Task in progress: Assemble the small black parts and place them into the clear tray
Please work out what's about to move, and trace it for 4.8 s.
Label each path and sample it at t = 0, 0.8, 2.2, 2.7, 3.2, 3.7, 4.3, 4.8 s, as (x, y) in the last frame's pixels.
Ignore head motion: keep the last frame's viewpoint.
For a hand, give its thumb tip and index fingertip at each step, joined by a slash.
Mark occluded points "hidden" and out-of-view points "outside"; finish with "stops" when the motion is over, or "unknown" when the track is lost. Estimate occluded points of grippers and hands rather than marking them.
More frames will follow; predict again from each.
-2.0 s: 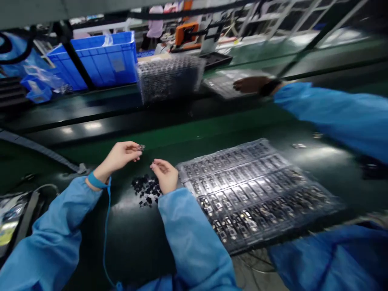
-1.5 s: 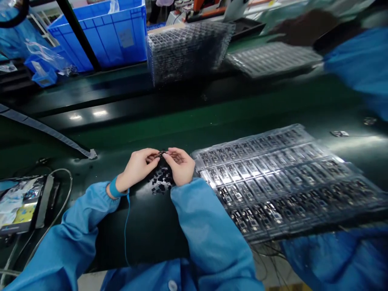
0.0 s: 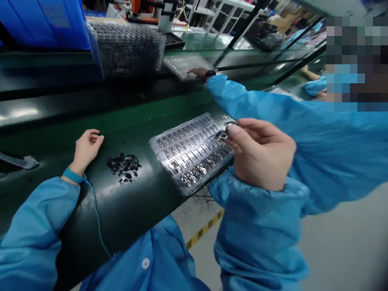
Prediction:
small black and metal module: (224, 132) (182, 160) hidden hidden hidden hidden hidden hidden
small black and metal module: hidden hidden hidden (123, 97) (118, 98) (104, 125) (115, 140) (116, 139)
left hand: (103, 136)/(100, 131) (102, 141)/(103, 134) (112, 128)/(110, 125) (124, 102)/(120, 97) (121, 100)/(119, 95) (113, 124)/(109, 124) (128, 141)/(126, 143) (129, 141)/(126, 144)
right hand: (225, 129)/(227, 120) (186, 161)/(183, 159) (131, 143)/(128, 144) (138, 145)/(135, 147) (139, 145)/(134, 147) (131, 142)/(129, 141) (129, 141)/(128, 139) (128, 141)/(128, 139)

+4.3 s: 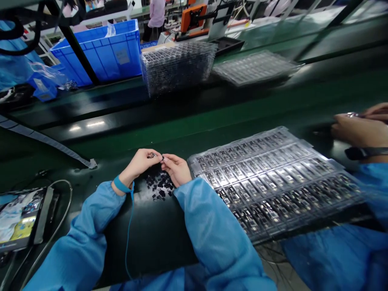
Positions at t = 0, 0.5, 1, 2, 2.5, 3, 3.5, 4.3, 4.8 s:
small black and metal module: (152, 155) (152, 155) (156, 162) (153, 156) (155, 158) (159, 155) (161, 158) (164, 157) (165, 156)
left hand: (163, 157)/(162, 159) (164, 158)/(161, 160) (163, 166)/(164, 166) (163, 157)/(163, 158) (164, 159)/(165, 159) (163, 161)/(164, 155) (162, 162)/(166, 157) (166, 163)/(161, 152) (167, 163)/(162, 152)

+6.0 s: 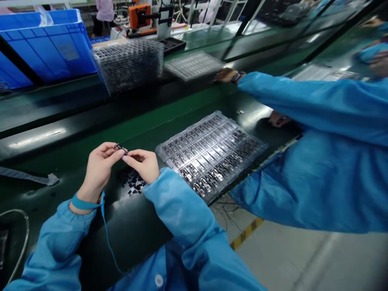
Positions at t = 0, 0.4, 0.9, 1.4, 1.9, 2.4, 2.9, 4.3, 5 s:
small black and metal module: (121, 150) (162, 146) (201, 170) hidden hidden hidden hidden hidden hidden
left hand: (124, 151)/(118, 147) (123, 148)/(122, 144) (120, 152)/(121, 149) (120, 153)/(122, 149) (120, 152)/(122, 149) (130, 154)/(129, 150) (130, 151)/(132, 150) (42, 199)/(42, 201) (98, 187)/(101, 184)
right hand: (123, 158)/(124, 157) (162, 156)/(164, 155) (198, 168)/(208, 177) (173, 183)/(176, 185) (141, 159)/(142, 162) (131, 147)/(134, 153) (133, 149)/(134, 152) (137, 157)/(134, 155) (137, 157)/(137, 155)

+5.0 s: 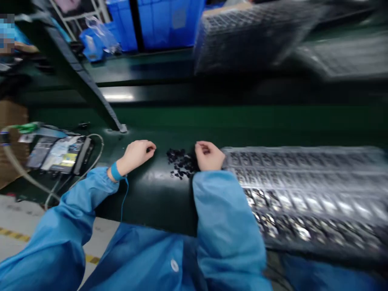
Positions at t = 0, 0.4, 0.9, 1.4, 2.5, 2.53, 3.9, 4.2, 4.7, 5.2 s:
small flat black piece: hidden hidden hidden (191, 149) (194, 144) (194, 144) (206, 136) (206, 134) (205, 138) (203, 140)
left hand: (153, 151)/(155, 150) (171, 161)/(175, 160) (181, 157)/(181, 159) (186, 148)/(189, 150) (196, 146)/(199, 144) (196, 146)/(199, 144) (182, 130)/(182, 132) stops
right hand: (199, 146)/(198, 144) (205, 143)/(204, 143) (205, 141)/(203, 149) (191, 148)/(190, 145) (196, 144)/(199, 141) (196, 144)/(199, 140) (207, 138)/(209, 135) (208, 139)/(209, 134) (207, 138)/(207, 138) (204, 139)/(205, 139)

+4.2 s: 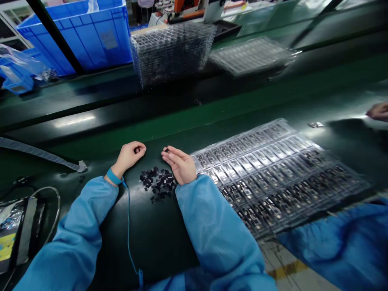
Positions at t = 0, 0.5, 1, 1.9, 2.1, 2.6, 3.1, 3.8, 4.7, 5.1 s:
small flat black piece: (166, 150) (166, 154) (166, 156) (165, 158) (166, 158) (163, 156) (166, 157) (166, 151) stops
right hand: (169, 155)/(169, 148) (167, 154)/(168, 153) (166, 156)/(167, 154) (166, 158)/(165, 154) (166, 159)/(165, 155) (164, 157)/(164, 153) (164, 157)/(166, 153) (169, 152)/(168, 149) stops

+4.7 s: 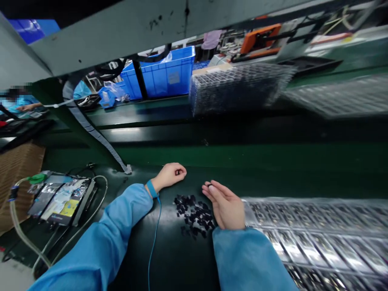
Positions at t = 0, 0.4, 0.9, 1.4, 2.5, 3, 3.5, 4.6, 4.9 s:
small black and metal module: hidden hidden hidden hidden (181, 141) (181, 143) (200, 179) (205, 187) (204, 190)
left hand: (185, 174)/(186, 175) (185, 175)/(187, 176) (185, 175)/(187, 176) (185, 174)/(187, 176) (184, 145)/(181, 141) (186, 142)/(181, 139) (201, 187)/(197, 181) (206, 195)/(202, 188) (206, 196)/(203, 192)

